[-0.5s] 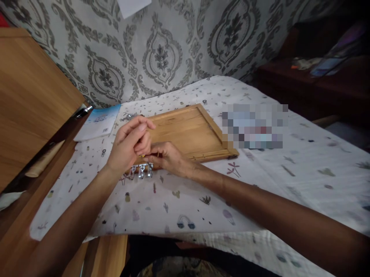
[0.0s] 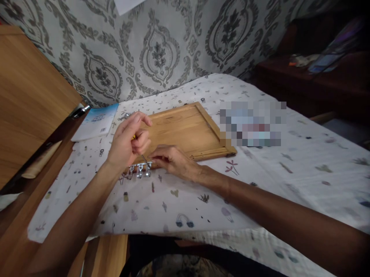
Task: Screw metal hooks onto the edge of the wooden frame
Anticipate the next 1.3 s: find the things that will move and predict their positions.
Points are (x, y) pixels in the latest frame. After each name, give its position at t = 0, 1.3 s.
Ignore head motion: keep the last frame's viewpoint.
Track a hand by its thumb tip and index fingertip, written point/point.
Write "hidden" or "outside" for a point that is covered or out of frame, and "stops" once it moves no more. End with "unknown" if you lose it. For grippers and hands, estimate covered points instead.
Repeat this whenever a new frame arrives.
left hand: (146, 114)/(148, 128) (143, 127)/(146, 125)

